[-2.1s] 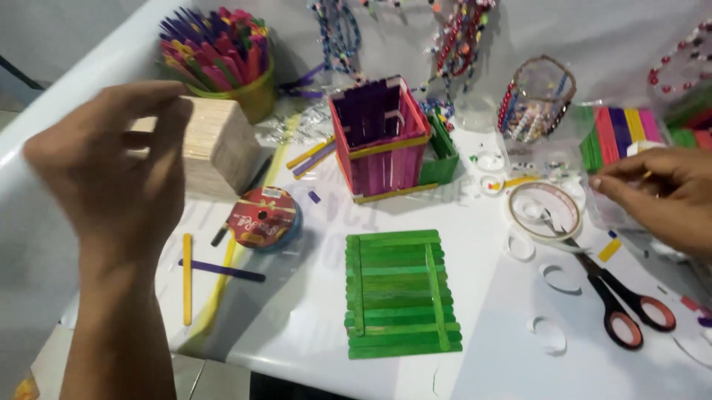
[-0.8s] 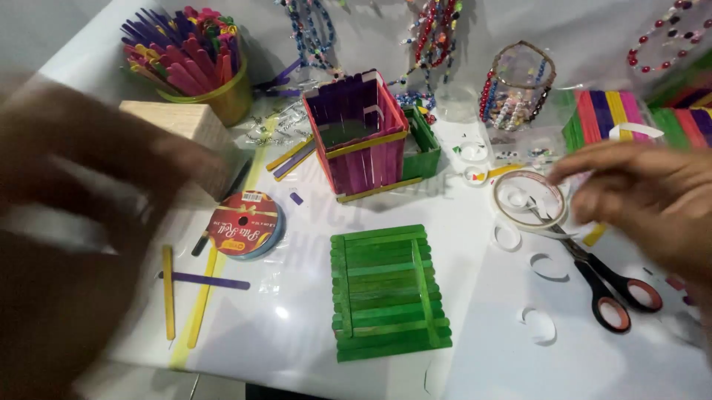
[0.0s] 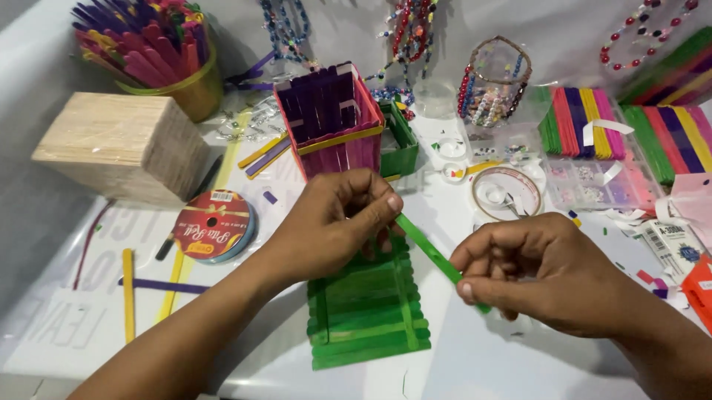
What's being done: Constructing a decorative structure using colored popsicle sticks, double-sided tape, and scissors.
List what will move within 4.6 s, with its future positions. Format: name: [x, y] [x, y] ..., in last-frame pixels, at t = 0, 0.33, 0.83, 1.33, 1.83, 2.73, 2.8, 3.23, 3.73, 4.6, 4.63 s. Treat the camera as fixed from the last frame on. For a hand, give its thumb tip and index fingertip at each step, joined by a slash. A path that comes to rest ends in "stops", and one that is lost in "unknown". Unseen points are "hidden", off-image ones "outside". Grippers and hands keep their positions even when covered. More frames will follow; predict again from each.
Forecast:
black and red scissors: [556, 261] [556, 261] [556, 261] [556, 261] [600, 282] [521, 300] [517, 297] [495, 296] [489, 300] [476, 341] [477, 341]
green popsicle stick: [436, 258] [430, 273] [440, 243] [410, 225] [414, 231] [412, 240] [409, 239] [420, 248] [425, 254] [430, 316] [431, 317]
left hand: [401, 203]/[392, 221] [416, 287]/[423, 287] [416, 240]/[434, 238] [408, 248]/[420, 206] [412, 273]/[428, 212] [409, 282]/[427, 221] [407, 281]/[425, 219] [414, 295]/[439, 233] [415, 299]/[442, 240] [414, 367]/[463, 292] [414, 368]/[464, 294]
right hand: [458, 292]/[451, 273] [451, 266]/[436, 257] [516, 243]/[513, 220] [595, 296]/[621, 308] [646, 319]/[630, 301] [563, 373]/[532, 325] [558, 373]/[530, 322] [538, 359]/[502, 315] [520, 357]/[499, 315] outside/[482, 339] outside/[479, 337]

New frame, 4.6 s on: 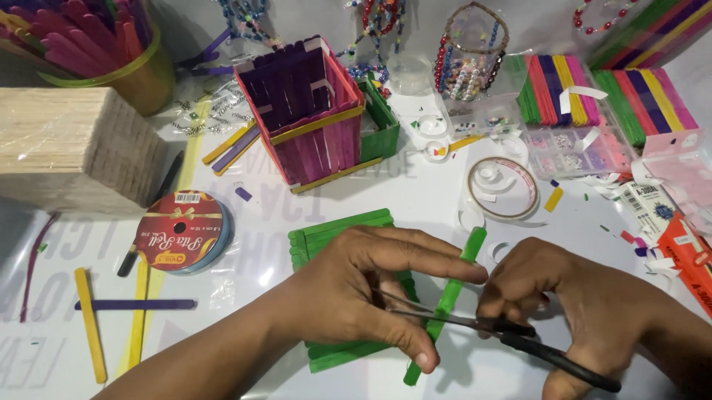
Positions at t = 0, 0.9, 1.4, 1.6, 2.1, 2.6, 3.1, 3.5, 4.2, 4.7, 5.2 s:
black and red scissors: [495, 327] [573, 220] [562, 219] [551, 222] [546, 214] stops
green popsicle stick: [444, 307] [394, 236] [385, 230] [385, 235] [372, 204] [399, 180] [418, 218] [396, 223] [373, 230] [375, 231] [372, 226]
short green popsicle stick piece: hidden [379, 165] [367, 160] [373, 166] [357, 153] [336, 139] [255, 217] [247, 249] [239, 263] stops
left hand: [433, 363]/[476, 278] [401, 234]/[394, 161] [390, 223]/[381, 156] [391, 226]/[384, 166] [386, 213]/[368, 147] [345, 190]/[346, 150] [219, 231]/[249, 240] [210, 256]/[230, 251] [352, 301]/[358, 266] [353, 301]/[362, 276] [355, 274]/[359, 273]
right hand: outside/[486, 318] [582, 286]/[595, 231] [585, 286]/[614, 229] [589, 277]/[602, 268] [378, 227]/[373, 225] [406, 193]/[402, 185] [401, 197]/[396, 199] [400, 201]/[394, 199] [371, 212]/[371, 211] [370, 212]/[368, 206] [374, 212]/[373, 209]

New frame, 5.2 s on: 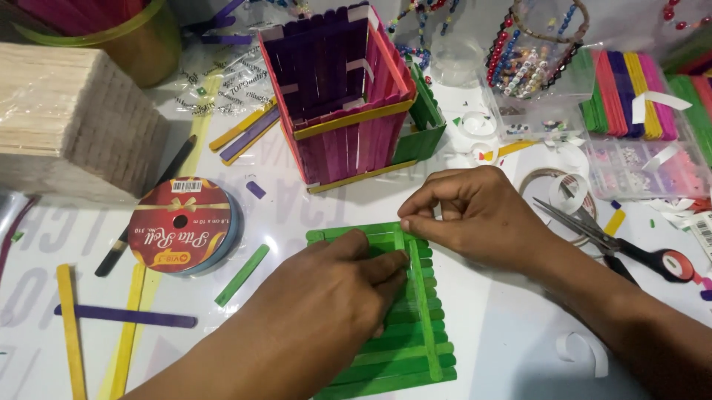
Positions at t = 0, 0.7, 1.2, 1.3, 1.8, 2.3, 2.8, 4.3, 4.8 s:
green popsicle stick: [399, 241] [400, 244] [400, 244] [400, 246] [397, 244] [401, 251] [410, 251] [434, 268] [441, 272]
left hand: [377, 298]/[381, 295] [368, 296]/[376, 294] [359, 300]/[368, 293] [362, 301]/[369, 295] [348, 274]/[380, 287] [369, 281]/[391, 284] [404, 254]/[395, 227] [445, 314]/[426, 236] [437, 300]/[446, 246]
right hand: [401, 224]/[401, 220] [392, 232]/[411, 224] [391, 229]/[410, 219] [392, 230]/[415, 229] [393, 227]/[416, 226] [412, 187]/[435, 186] [453, 154]/[483, 158] [582, 140]/[581, 105] [534, 189]/[517, 183]

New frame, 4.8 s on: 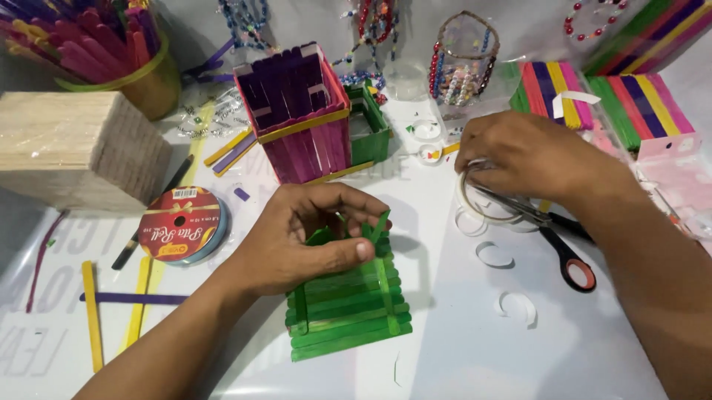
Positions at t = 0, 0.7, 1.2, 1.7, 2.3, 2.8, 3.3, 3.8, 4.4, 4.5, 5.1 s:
white double-sided tape roll: [493, 191] [483, 158] [483, 150] [480, 149] [474, 223] [460, 165] [458, 189] [485, 229] [436, 236] [422, 240] [432, 236]
green popsicle stick: [378, 230] [381, 249] [426, 279] [398, 289] [410, 296] [389, 239] [384, 226] [365, 197] [392, 210] [387, 217] [390, 241]
left hand: [373, 248]/[383, 212] [364, 273]/[397, 227] [411, 309]/[437, 260] [374, 319]/[415, 261] [388, 332]/[427, 270] [367, 279]/[398, 205] [356, 246]/[399, 207] [328, 197]/[399, 185] [363, 220]/[408, 201] [363, 226]/[411, 203] [372, 259]/[414, 221]
right hand: [474, 175]/[462, 173] [482, 112]/[497, 94] [490, 103]/[511, 81] [525, 107]/[534, 80] [454, 255]/[439, 236] [478, 179]/[488, 155] [435, 208]/[438, 211] [461, 242]/[431, 244] [414, 250]/[419, 237] [404, 245]/[411, 232] [398, 252]/[412, 247]

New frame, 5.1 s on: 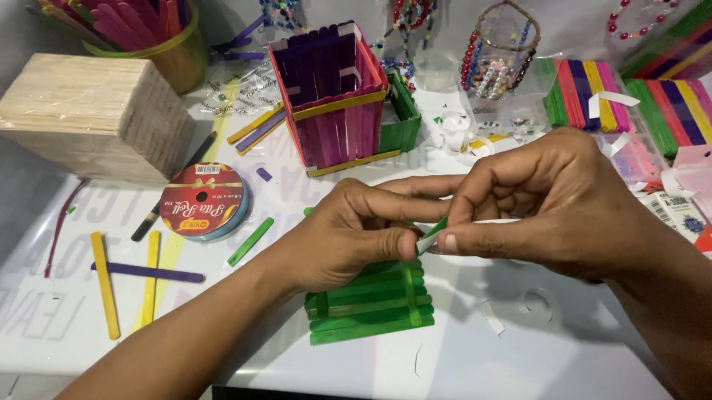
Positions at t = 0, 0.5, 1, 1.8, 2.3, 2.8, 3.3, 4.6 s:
white double-sided tape roll: [489, 227] [484, 213] [482, 211] [488, 204] [481, 206] [484, 200] [506, 188] [503, 193]
green popsicle stick: [434, 231] [436, 207] [441, 198] [448, 188] [431, 185] [422, 169] [417, 167] [409, 206]
left hand: [417, 248]/[458, 212] [421, 224]/[444, 189] [418, 214]/[439, 189] [418, 210]/[442, 179] [414, 201]/[429, 173] [397, 183]/[392, 125] [384, 177]/[378, 107] [387, 209]/[411, 185]
right hand: [437, 244]/[453, 240] [432, 218]/[454, 210] [433, 211]/[460, 203] [436, 193]/[463, 203] [423, 194]/[444, 193] [438, 199]/[434, 168] [456, 190]/[463, 183] [448, 197]/[471, 205]

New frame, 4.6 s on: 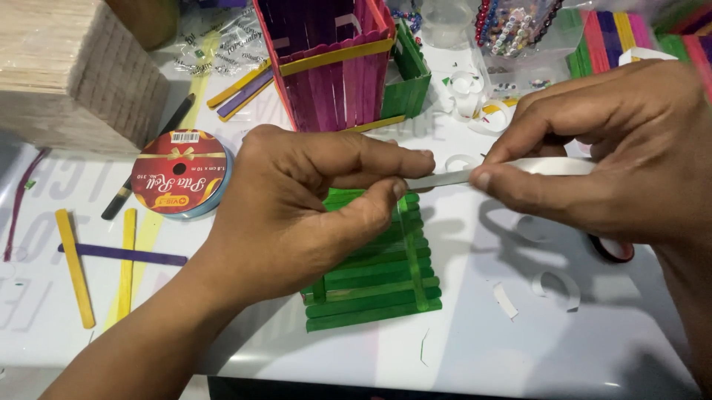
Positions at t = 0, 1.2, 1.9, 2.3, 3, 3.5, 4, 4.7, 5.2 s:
black and red scissors: [601, 247] [601, 247] [601, 247] [601, 247] [601, 247] [559, 202] [614, 203] [549, 216] [541, 211]
white double-sided tape roll: [534, 169] [520, 187] [522, 177] [519, 144] [554, 167] [445, 62] [461, 47] [442, 81] [439, 97]
green popsicle stick: [421, 184] hidden [453, 216] [461, 218] [464, 241] [426, 195] [428, 198] [421, 195] [421, 205]
left hand: [393, 188]/[422, 159] [419, 189]/[447, 149] [447, 231]/[450, 214] [471, 244]/[458, 210] [484, 284]/[516, 217] [454, 224]/[466, 126] [443, 248]/[469, 139] [442, 241]/[459, 135] [436, 257]/[461, 143]
right hand: [466, 173]/[493, 182] [445, 182]/[478, 195] [470, 197]/[466, 125] [504, 180]/[513, 148] [501, 186]/[506, 140] [602, 243]/[598, 203] [665, 222]/[624, 206] [619, 270]/[541, 210] [586, 277]/[525, 226]

